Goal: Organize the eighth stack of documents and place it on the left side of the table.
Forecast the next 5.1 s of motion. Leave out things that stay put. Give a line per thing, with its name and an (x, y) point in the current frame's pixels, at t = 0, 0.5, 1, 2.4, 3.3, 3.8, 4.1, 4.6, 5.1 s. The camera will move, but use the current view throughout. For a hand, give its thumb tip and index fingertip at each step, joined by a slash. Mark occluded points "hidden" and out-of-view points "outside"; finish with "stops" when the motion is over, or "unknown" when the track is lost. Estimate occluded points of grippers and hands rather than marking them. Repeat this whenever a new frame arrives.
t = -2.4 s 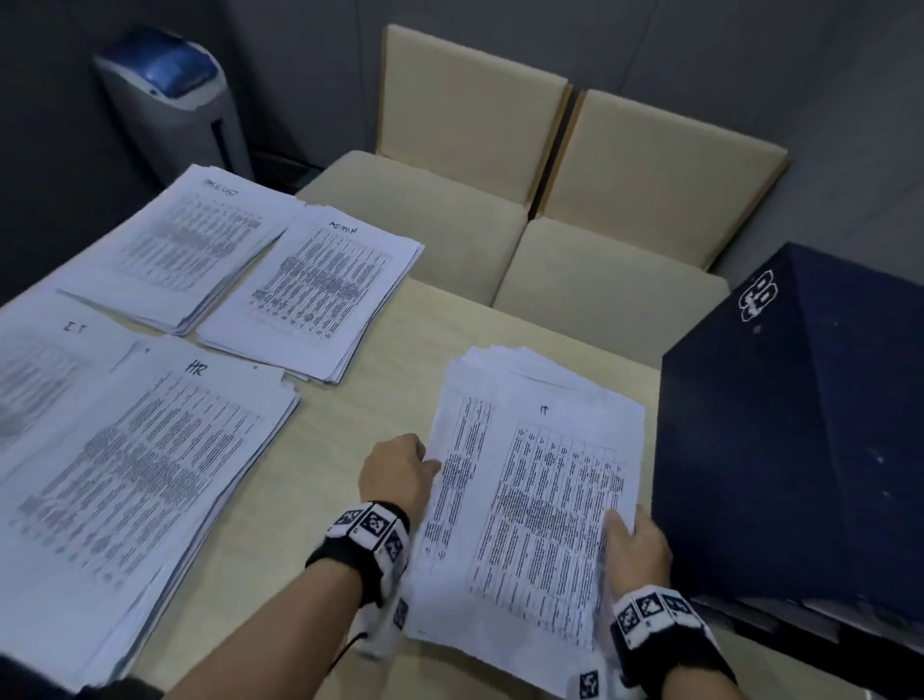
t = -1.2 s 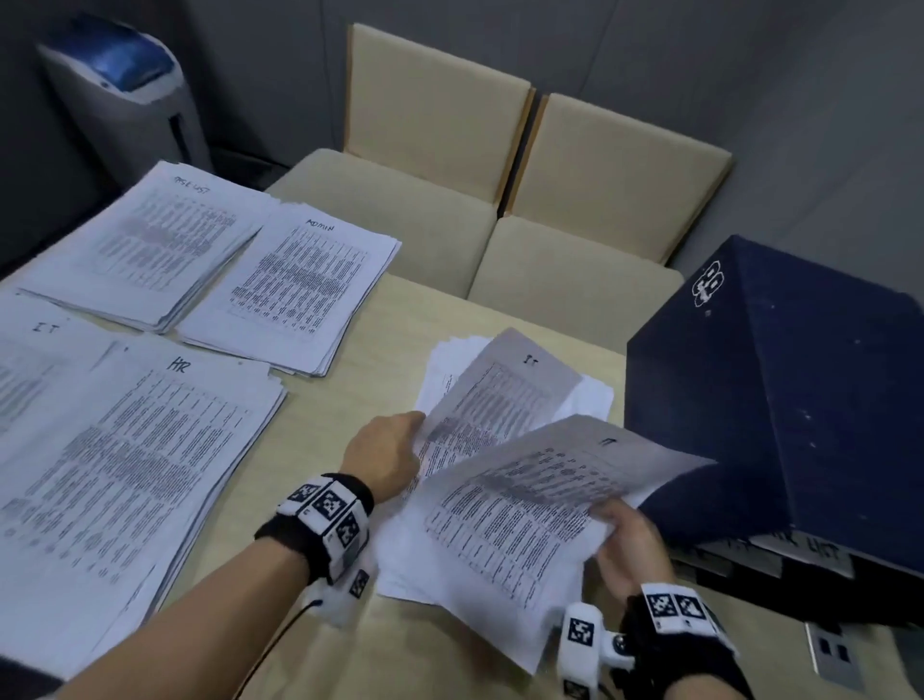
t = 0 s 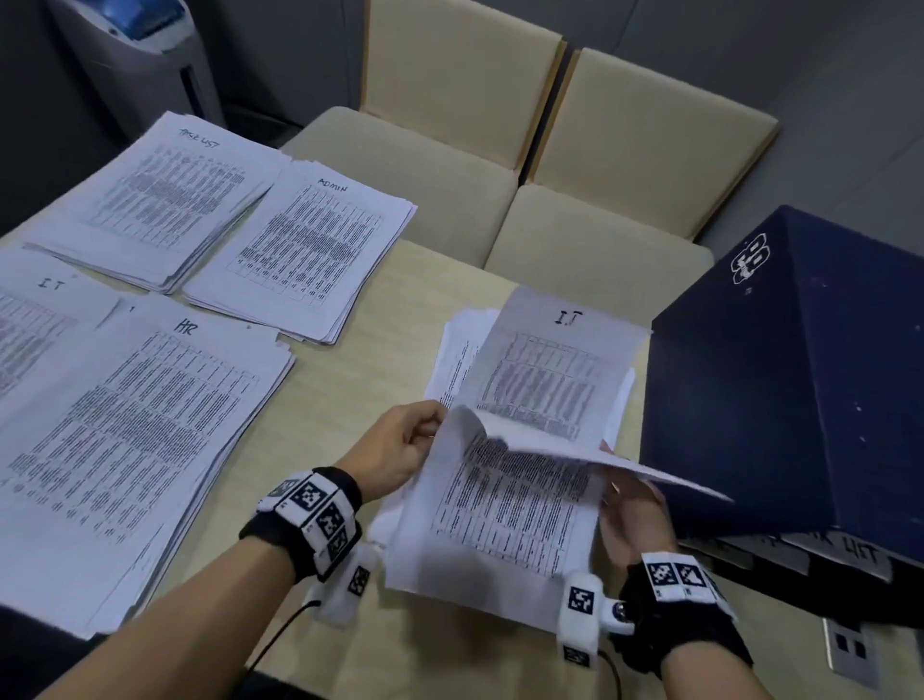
batch of printed sheets marked IT: (517, 483) (515, 514) (525, 493) (532, 457) (517, 465) (511, 496) (507, 489) (510, 502) (525, 478)
left hand: (430, 443)/(451, 444) (419, 421)/(401, 432) (432, 465)/(464, 461) (443, 386)/(418, 349) (444, 336)/(448, 374) (423, 387)/(387, 395) (423, 382)/(425, 391) (445, 415)/(422, 418) (432, 419)/(456, 425)

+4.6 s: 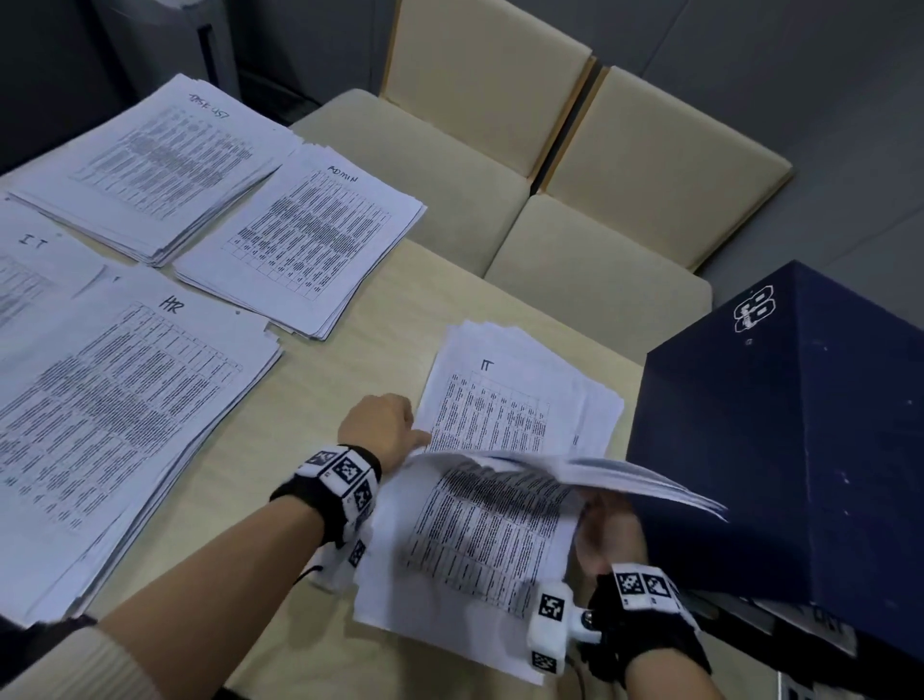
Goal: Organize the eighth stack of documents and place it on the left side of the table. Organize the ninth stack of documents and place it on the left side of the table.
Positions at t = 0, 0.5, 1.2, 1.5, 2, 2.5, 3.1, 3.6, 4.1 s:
batch of printed sheets marked IT: (484, 520) (501, 499) (510, 453) (578, 336) (509, 351) (201, 327) outside outside outside
left hand: (429, 428)/(405, 429) (415, 434)/(439, 443) (451, 413)/(445, 384) (481, 310)/(463, 277) (412, 387)/(402, 371) (32, 354)/(33, 337) outside outside (389, 383)/(384, 379)
right hand: (582, 499)/(582, 493) (586, 478)/(584, 478) (576, 444)/(580, 441) (631, 333)/(628, 329) (524, 390)/(537, 387) (332, 404)/(334, 413) (287, 463)/(309, 455) (300, 425)/(308, 426) (525, 448)/(555, 458)

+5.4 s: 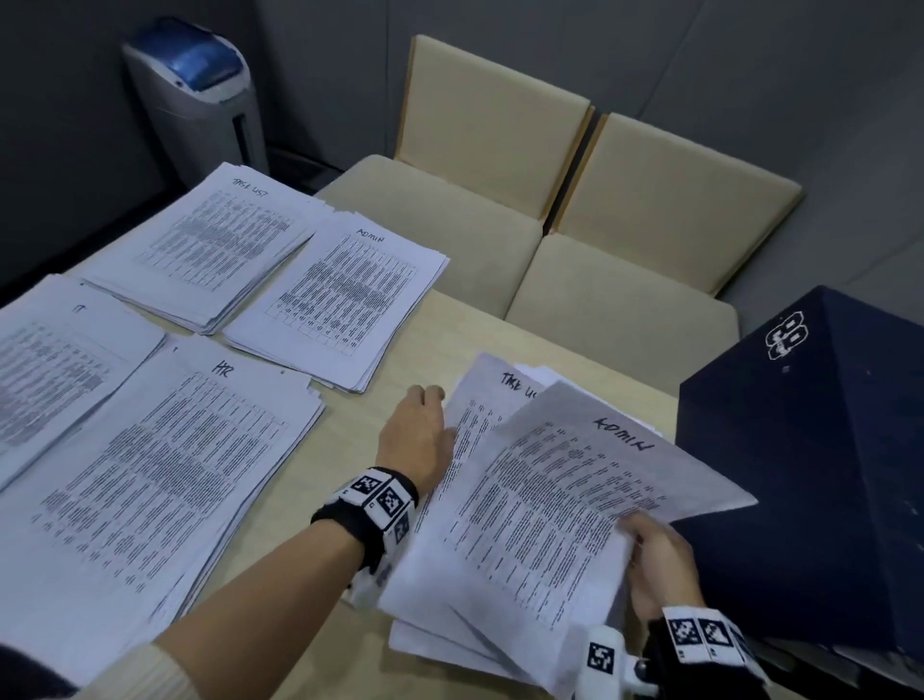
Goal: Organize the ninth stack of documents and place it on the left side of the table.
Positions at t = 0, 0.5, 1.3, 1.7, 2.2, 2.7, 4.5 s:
printed sheet marked ADMIN: (552, 517) (448, 408) (355, 301) (345, 296) stops
batch of printed sheets marked TASK LIST: (476, 426) (476, 426) (476, 426) (493, 478) (529, 542) (542, 541) (542, 529)
left hand: (456, 419)/(444, 402) (382, 368)/(373, 392) (309, 263)/(285, 259) (406, 302)/(387, 311) (449, 450)/(433, 448) (444, 451)/(445, 467) (455, 433)/(463, 443)
right hand: (616, 528)/(613, 520) (554, 490)/(561, 493) (542, 483)/(587, 492) (573, 498)/(593, 514) (591, 528)/(604, 556) (607, 554)/(600, 547) (806, 617)/(809, 620)

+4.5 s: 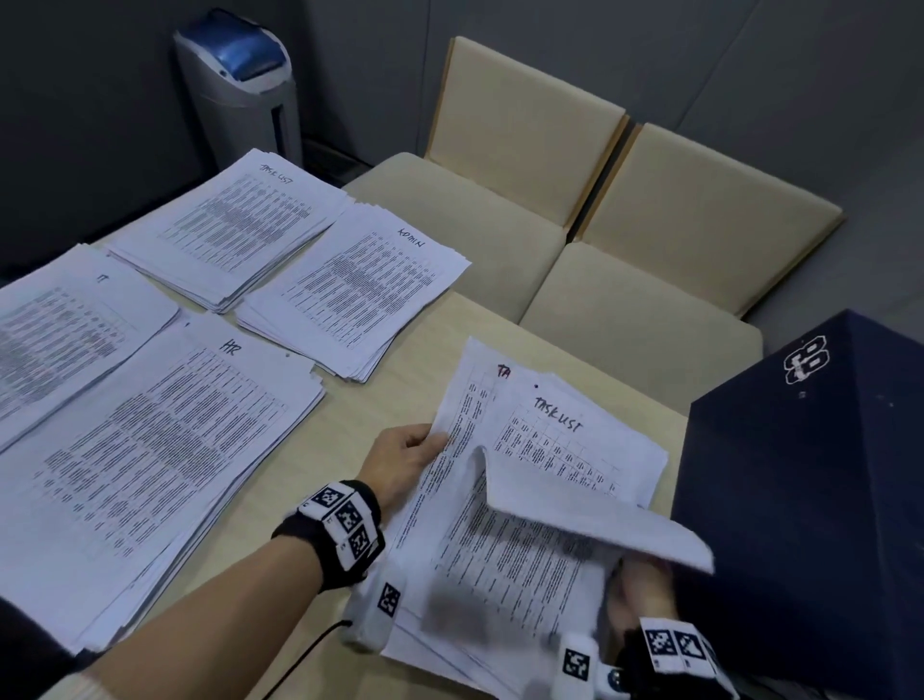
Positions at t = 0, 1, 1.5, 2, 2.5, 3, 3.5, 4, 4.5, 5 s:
batch of printed sheets marked TASK LIST: (523, 534) (515, 526) (535, 555) hidden hidden hidden hidden hidden (530, 543) (528, 535)
left hand: (449, 430)/(457, 441) (468, 410)/(467, 427) (443, 467)/(420, 475) unknown
right hand: (799, 658)/(802, 662) (586, 522)/(584, 513) unknown

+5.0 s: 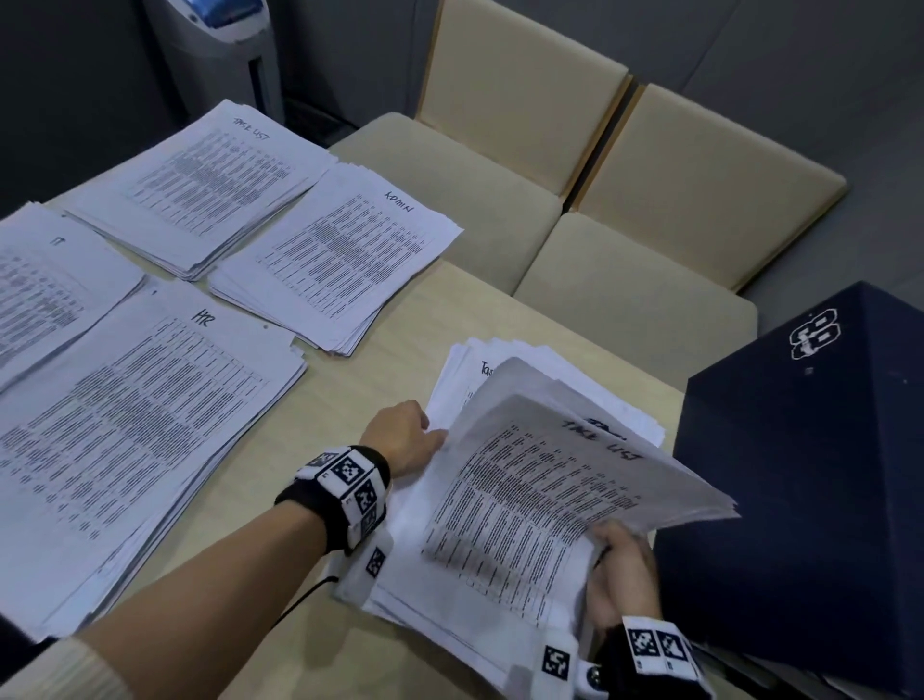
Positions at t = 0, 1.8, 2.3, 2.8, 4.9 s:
batch of printed sheets marked TASK LIST: (520, 512) (509, 538) (527, 519) (532, 481) (532, 488)
left hand: (442, 428)/(429, 431) (430, 431)/(405, 450) (429, 463)/(457, 457) (456, 421)/(419, 438) (489, 421)/(498, 417)

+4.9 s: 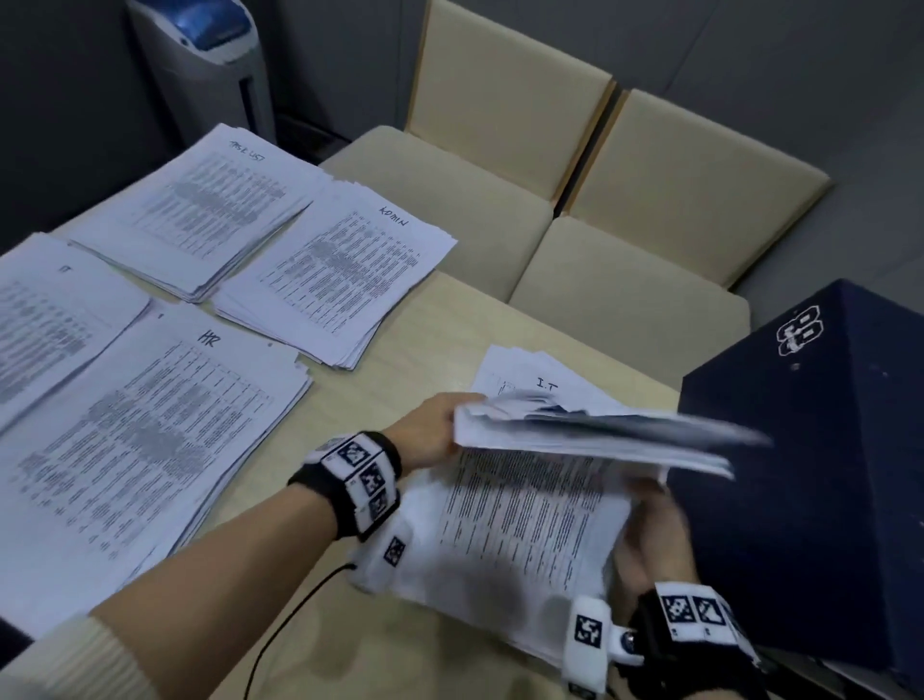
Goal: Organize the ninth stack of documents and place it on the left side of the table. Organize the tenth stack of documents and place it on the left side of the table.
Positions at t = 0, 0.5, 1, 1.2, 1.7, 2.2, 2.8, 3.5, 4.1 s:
batch of printed sheets marked TASK LIST: (534, 491) (568, 395) (500, 356) (378, 331) (147, 171) (203, 199) stops
second batch of printed sheets marked IT: (546, 387) (546, 387) (546, 387) (546, 387) (546, 387) (546, 387) (546, 387) (538, 495) (532, 503)
left hand: (490, 428)/(499, 423) (517, 343)/(488, 306) (380, 390)/(361, 413) (253, 364)/(250, 384) (41, 192)/(32, 188) (149, 192)/(133, 164) (434, 425)/(423, 398) (450, 429)/(428, 430) (466, 414)/(442, 433)
right hand: (611, 476)/(606, 471) (617, 416)/(632, 399) (547, 377)/(551, 373) (443, 335)/(435, 338) (272, 417)/(312, 439) (308, 442)/(331, 447) (566, 469)/(574, 490) (612, 508)/(609, 534) (599, 526)/(601, 523)

